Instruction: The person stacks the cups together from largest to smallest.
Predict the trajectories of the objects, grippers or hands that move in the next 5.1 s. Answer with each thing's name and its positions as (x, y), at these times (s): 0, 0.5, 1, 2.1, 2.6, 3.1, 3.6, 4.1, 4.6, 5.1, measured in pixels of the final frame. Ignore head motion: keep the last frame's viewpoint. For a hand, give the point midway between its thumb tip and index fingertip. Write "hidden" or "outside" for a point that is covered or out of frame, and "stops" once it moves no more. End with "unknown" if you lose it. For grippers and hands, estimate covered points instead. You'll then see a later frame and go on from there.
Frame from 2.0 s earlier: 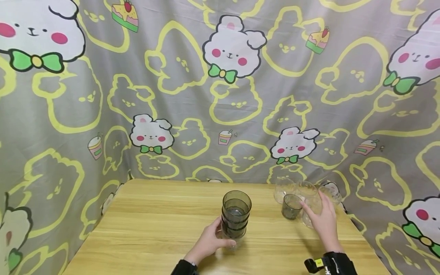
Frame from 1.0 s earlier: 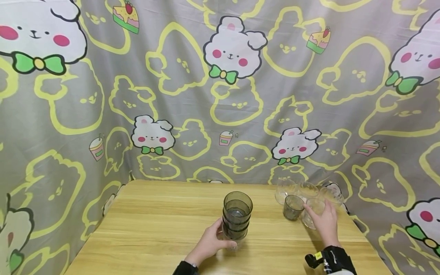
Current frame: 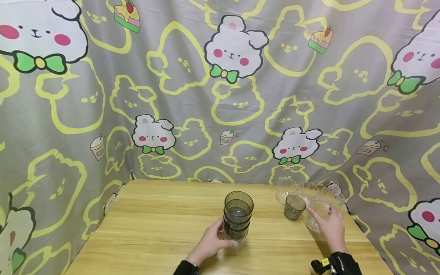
clear smooth cup: (318, 217) (318, 216) (314, 204) (275, 183) (252, 184) (241, 190) (238, 199) stops
right hand: (323, 207) (325, 205) (319, 194) (275, 174) (251, 176) (237, 186) (234, 193) (234, 195) (240, 194) (265, 182)

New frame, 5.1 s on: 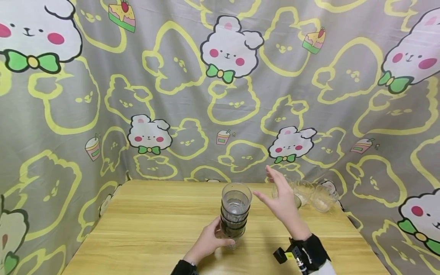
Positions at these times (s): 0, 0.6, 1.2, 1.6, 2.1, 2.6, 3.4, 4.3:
right hand: (261, 181) (297, 172) (320, 180) (333, 187) (335, 193) (332, 190) (331, 193) (335, 196)

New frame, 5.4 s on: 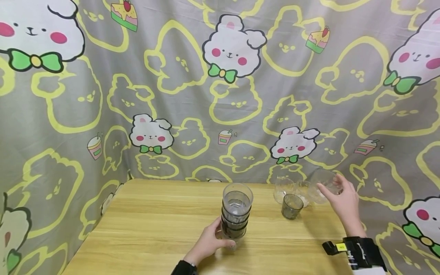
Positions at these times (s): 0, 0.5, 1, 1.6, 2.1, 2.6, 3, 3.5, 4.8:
clear ribbed cup: (322, 187) (311, 179) (295, 174) (269, 173) (248, 178) (239, 184) (238, 189) stops
right hand: (331, 180) (317, 172) (301, 166) (273, 166) (251, 172) (241, 182) (239, 186) (239, 185) (286, 180)

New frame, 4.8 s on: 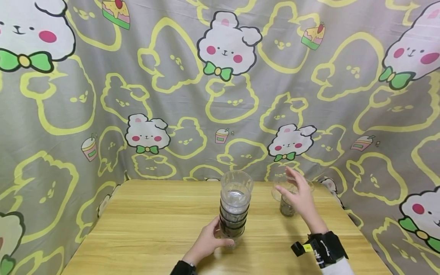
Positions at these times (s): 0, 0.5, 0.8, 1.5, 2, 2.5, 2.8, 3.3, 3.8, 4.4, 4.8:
clear ribbed cup: (302, 190) (302, 190) (302, 190) (304, 190) (304, 190) (304, 190) (305, 190) (309, 190) (312, 186) (305, 177) (293, 172)
right hand: (284, 178) (298, 180) (305, 180) (309, 185) unknown

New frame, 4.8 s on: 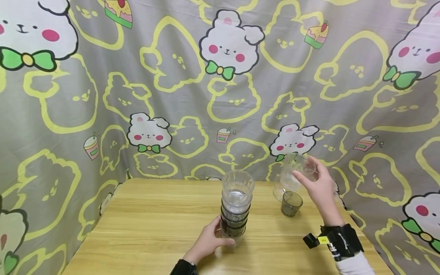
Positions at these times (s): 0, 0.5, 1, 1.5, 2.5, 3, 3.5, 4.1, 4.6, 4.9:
clear ribbed cup: (296, 172) (287, 167) (269, 161) (254, 164) (240, 176) stops
right hand: (304, 164) (294, 157) (277, 153) (261, 156) (243, 173) (243, 175) (245, 174) (272, 165) (285, 162) (287, 164)

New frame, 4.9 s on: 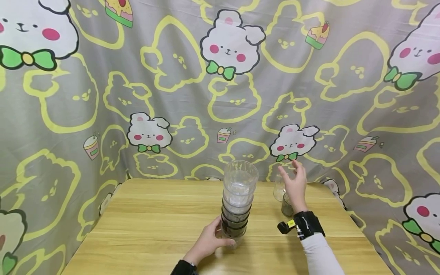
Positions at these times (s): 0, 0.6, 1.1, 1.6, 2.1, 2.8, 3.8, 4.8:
clear ribbed cup: (281, 188) (281, 188) (282, 187) (281, 187) (282, 185) (276, 176) (265, 158) (262, 147)
right hand: (288, 165) (285, 172) (286, 179) (285, 181) (285, 179) (281, 170) (274, 149) (266, 133)

